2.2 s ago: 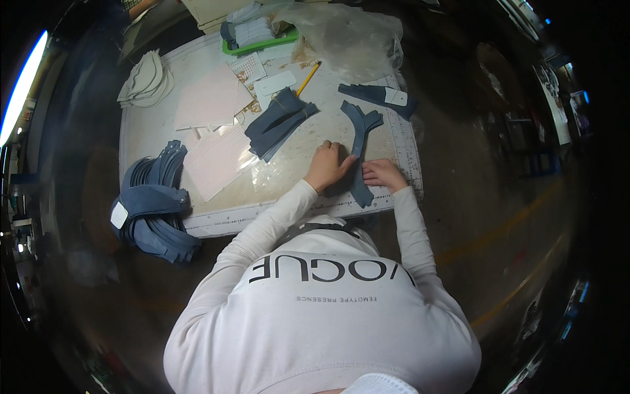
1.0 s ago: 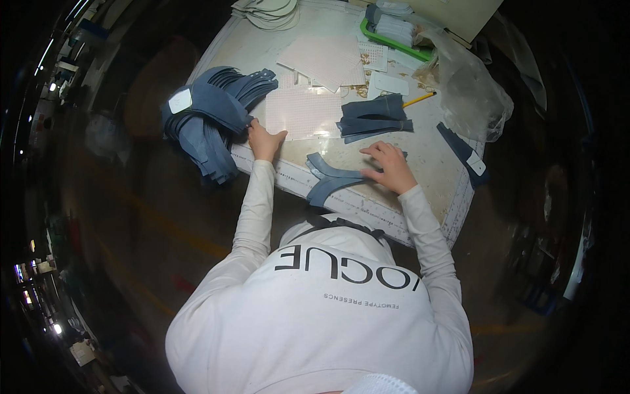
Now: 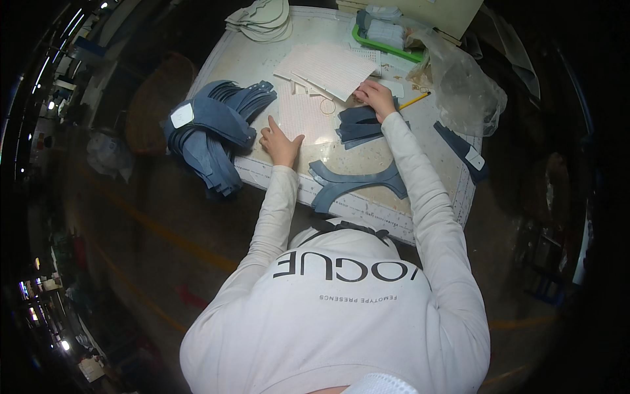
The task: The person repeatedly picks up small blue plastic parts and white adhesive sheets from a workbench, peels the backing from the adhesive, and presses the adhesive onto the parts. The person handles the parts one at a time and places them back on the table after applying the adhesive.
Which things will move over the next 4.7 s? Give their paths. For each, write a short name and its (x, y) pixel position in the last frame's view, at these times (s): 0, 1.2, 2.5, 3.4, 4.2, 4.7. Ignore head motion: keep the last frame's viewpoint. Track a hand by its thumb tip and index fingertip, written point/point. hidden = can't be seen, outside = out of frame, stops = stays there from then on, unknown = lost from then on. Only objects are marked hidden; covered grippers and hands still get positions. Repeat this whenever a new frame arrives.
stack of blue Y-shaped parts: (359, 181) (359, 181) (359, 181) (359, 181) (371, 175) (375, 180)
white adhesive sticker sheet: (306, 118) (320, 122) (318, 132) (321, 132) (312, 126) (312, 126)
left hand: (295, 134)/(268, 119) (345, 149)/(348, 145) (336, 151)/(339, 153) (336, 153)/(340, 157) (375, 177)/(378, 172) (385, 188)/(388, 178)
right hand: (362, 83)/(360, 80) (352, 136)/(351, 130) (349, 153)/(349, 137) (343, 154)/(336, 129) (407, 178)/(410, 177) (400, 191)/(402, 191)

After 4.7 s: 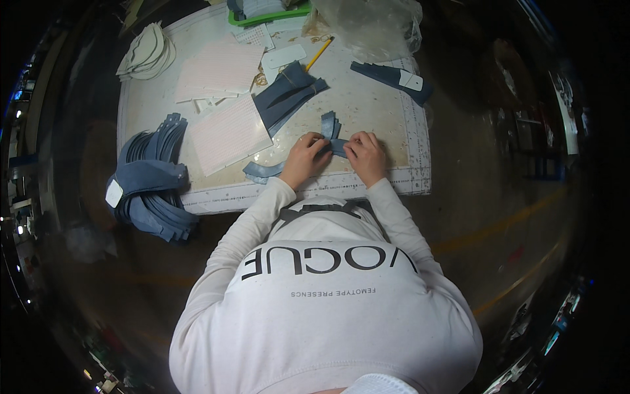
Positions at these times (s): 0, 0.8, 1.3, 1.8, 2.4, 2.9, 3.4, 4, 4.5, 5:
left hand: (328, 154)/(327, 144) (329, 152)/(325, 141) (320, 145)/(318, 131) (328, 154)/(323, 142) (328, 151)/(321, 138) (327, 149)/(322, 138) (332, 157)/(325, 139) (329, 154)/(322, 137) (326, 150)/(323, 138) (326, 149)/(322, 138)
right hand: (347, 149)/(349, 149) (337, 122)/(338, 120) (354, 125)/(356, 116) (347, 145)/(345, 132) (333, 130)/(335, 118) (330, 117)/(332, 99) (346, 126)/(352, 111) (360, 142)/(361, 129) (347, 151)/(342, 128) (333, 123)/(341, 108)

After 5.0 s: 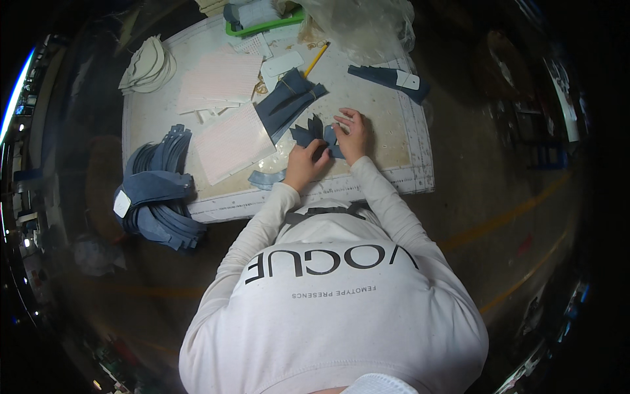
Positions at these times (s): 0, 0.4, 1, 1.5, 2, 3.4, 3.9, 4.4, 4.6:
stack of blue Y-shaped parts: (313, 156) (312, 155) (312, 154) (319, 152) (305, 140) hidden (311, 126) stops
white adhesive sticker sheet: (233, 143) (233, 143) (233, 143) (233, 143) (233, 143) (271, 110) (268, 121) (273, 120) (274, 118)
left hand: (329, 153)/(324, 142) (333, 158)/(324, 144) (328, 154)/(321, 142) (334, 162)/(321, 127) (314, 158)/(301, 125) (220, 154)/(247, 134) (290, 141)/(296, 141) stops
right hand: (334, 127)/(341, 112) (344, 124)/(343, 115) (360, 146)/(358, 141) (347, 121)/(334, 136) (321, 122)/(323, 112) (309, 106)/(305, 100) (301, 140)/(300, 133) (301, 142)/(301, 139) (301, 141)/(300, 134)

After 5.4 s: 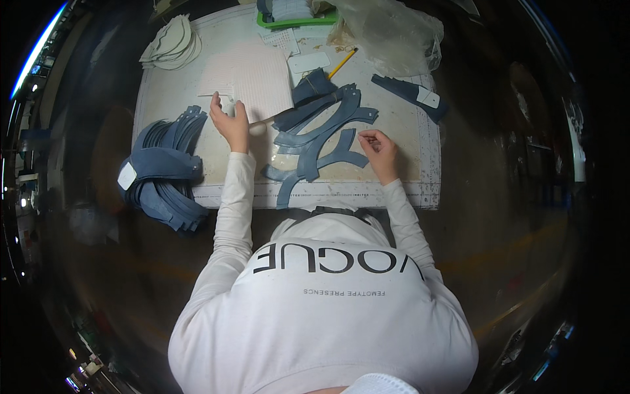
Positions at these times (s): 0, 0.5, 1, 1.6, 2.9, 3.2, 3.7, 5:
smaller stack of blue Y-shaped parts: (323, 162) (326, 163) (330, 163) (331, 162) (333, 167) (333, 160) (354, 163) (347, 122)
left hand: (237, 101)/(221, 91) (341, 164)/(345, 155) (332, 158)/(337, 135) (342, 155)/(339, 144) (340, 166)/(334, 135) (331, 163)/(330, 149) (354, 168)/(352, 160) (343, 92)/(343, 96)
right hand: (360, 140)/(361, 134) (362, 165)/(364, 165) (350, 142)/(353, 140) (362, 133)/(366, 125) (372, 153)/(372, 146) (362, 138)/(364, 134) (361, 155)/(365, 157) (360, 126)/(368, 119)

